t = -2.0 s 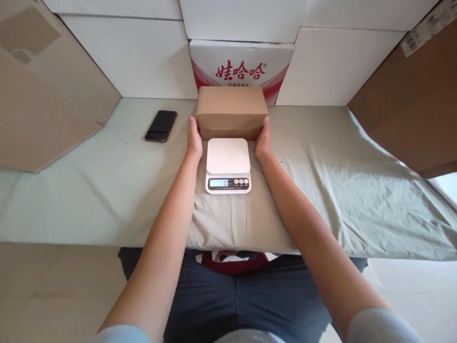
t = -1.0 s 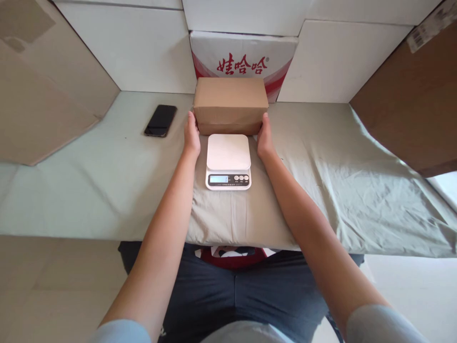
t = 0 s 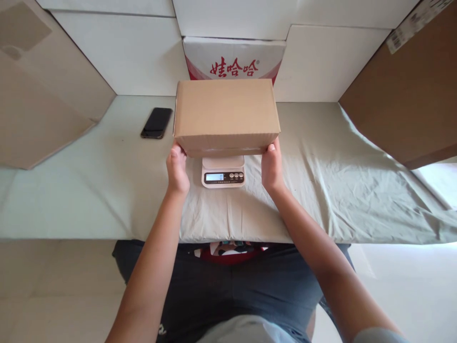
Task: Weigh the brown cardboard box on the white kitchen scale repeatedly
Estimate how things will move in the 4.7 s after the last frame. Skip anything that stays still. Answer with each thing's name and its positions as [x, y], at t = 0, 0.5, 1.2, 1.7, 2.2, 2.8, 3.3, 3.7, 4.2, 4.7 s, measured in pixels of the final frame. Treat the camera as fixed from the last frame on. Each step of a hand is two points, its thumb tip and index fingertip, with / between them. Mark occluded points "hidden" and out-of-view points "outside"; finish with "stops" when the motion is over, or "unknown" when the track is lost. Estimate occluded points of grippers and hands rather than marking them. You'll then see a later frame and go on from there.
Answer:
brown cardboard box: [226, 117] [224, 127] [224, 130] stops
left hand: [169, 149]/[194, 136] [167, 155]/[188, 139] [171, 153]/[189, 142] [174, 151]/[189, 141] [172, 152]/[179, 133] [167, 150]/[181, 131] [166, 149]/[183, 133] [163, 150]/[180, 130] stops
right hand: [270, 144]/[262, 123] [267, 146]/[260, 126] [266, 148]/[256, 133] [264, 148]/[256, 135] [277, 147]/[272, 130] [274, 144]/[267, 132] [274, 143]/[265, 132] stops

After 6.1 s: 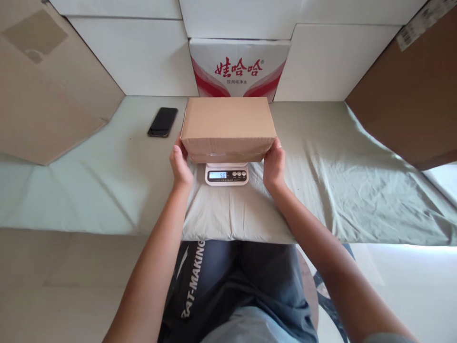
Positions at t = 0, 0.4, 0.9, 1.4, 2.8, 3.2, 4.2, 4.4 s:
brown cardboard box: [228, 130] [228, 130] [229, 128] [228, 87] [229, 108] stops
left hand: [172, 146]/[189, 133] [171, 148]/[188, 131] [172, 145]/[195, 132] [165, 91]/[194, 94] [185, 109]/[202, 108] [189, 109]/[204, 112] unknown
right hand: [277, 144]/[264, 133] [279, 145]/[271, 126] [276, 146]/[265, 126] [275, 102]/[264, 84] [261, 113]/[260, 103] [259, 113]/[259, 106] [257, 113]/[258, 105] [250, 140]/[262, 116]

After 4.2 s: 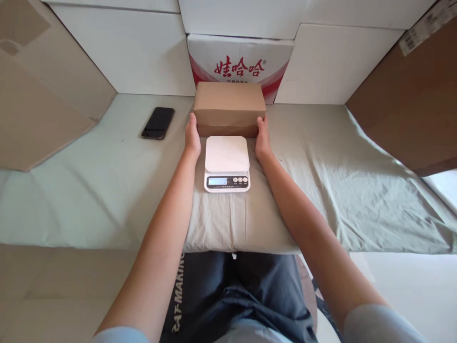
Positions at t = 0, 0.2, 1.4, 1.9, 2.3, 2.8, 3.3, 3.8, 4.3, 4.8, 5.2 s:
brown cardboard box: [229, 109] [229, 109] [229, 109] [229, 108] [229, 95] [230, 120] [229, 130] stops
right hand: [259, 115]/[259, 107] [252, 145]/[264, 118] [280, 128]/[281, 118] [260, 116]/[260, 108] [271, 100]/[270, 81] [268, 152]/[293, 108] [263, 159]/[280, 121] [263, 160]/[278, 124] [263, 161]/[276, 126] [262, 162]/[277, 127] [274, 160]/[285, 127]

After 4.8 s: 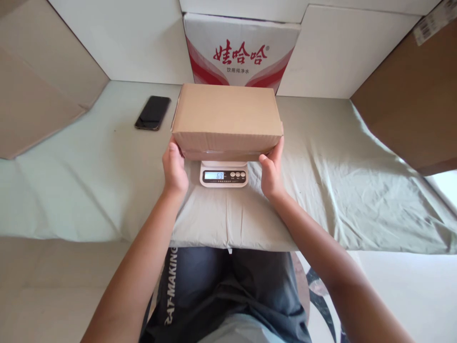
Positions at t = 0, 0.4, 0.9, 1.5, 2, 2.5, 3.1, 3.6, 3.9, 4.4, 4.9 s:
left hand: [167, 143]/[188, 130] [160, 142]/[178, 124] [140, 134]/[165, 118] [149, 132]/[173, 121] [148, 130]/[172, 120] [144, 132]/[174, 120] stops
right hand: [260, 156]/[278, 119] [273, 154]/[287, 119] [291, 142]/[288, 125] [288, 142]/[285, 124] [290, 140]/[281, 125] [289, 139]/[278, 125] [289, 139]/[278, 125] stops

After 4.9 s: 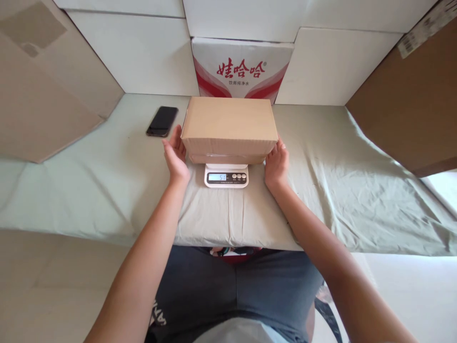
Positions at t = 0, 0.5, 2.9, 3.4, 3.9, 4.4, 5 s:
brown cardboard box: [229, 131] [229, 131] [230, 108] [231, 108] [229, 107] [230, 98] [229, 129]
right hand: [282, 143]/[272, 131] [282, 146]/[272, 128] [265, 110]/[257, 102] [259, 114]/[255, 107] [256, 114]/[253, 106] [265, 119]/[266, 98] [260, 153]/[266, 130]

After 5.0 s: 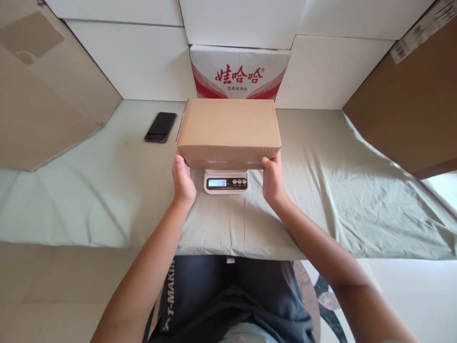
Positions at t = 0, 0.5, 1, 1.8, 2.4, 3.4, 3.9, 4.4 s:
left hand: [173, 155]/[190, 142] [172, 158]/[195, 145] [172, 157]/[195, 145] [171, 157]/[190, 140] [162, 150]/[178, 135] [160, 152]/[180, 134] [159, 152]/[181, 134] [162, 151]/[184, 135]
right hand: [261, 159]/[265, 134] [263, 156]/[263, 137] [262, 156]/[260, 141] [271, 152]/[269, 133] [280, 149]/[276, 134] [273, 149]/[262, 140] [273, 148]/[262, 146] [274, 149]/[263, 145]

